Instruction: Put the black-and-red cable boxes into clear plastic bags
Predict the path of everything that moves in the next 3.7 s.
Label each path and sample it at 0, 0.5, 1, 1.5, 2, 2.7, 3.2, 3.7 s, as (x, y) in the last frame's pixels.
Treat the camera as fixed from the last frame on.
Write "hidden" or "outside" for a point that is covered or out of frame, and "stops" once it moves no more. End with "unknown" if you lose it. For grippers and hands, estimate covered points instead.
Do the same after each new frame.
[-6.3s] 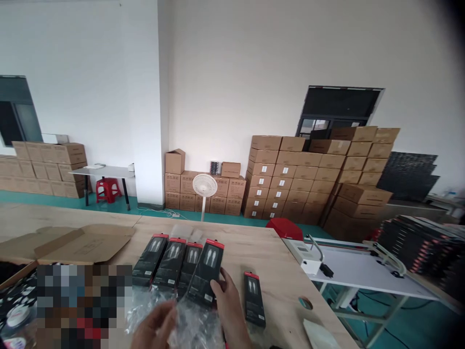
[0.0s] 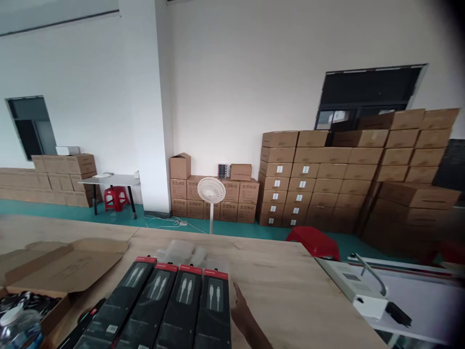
stack of clear plastic trays: (179, 252) (179, 252) (179, 252) (179, 252) (178, 247) (142, 233) (145, 287) (138, 297)

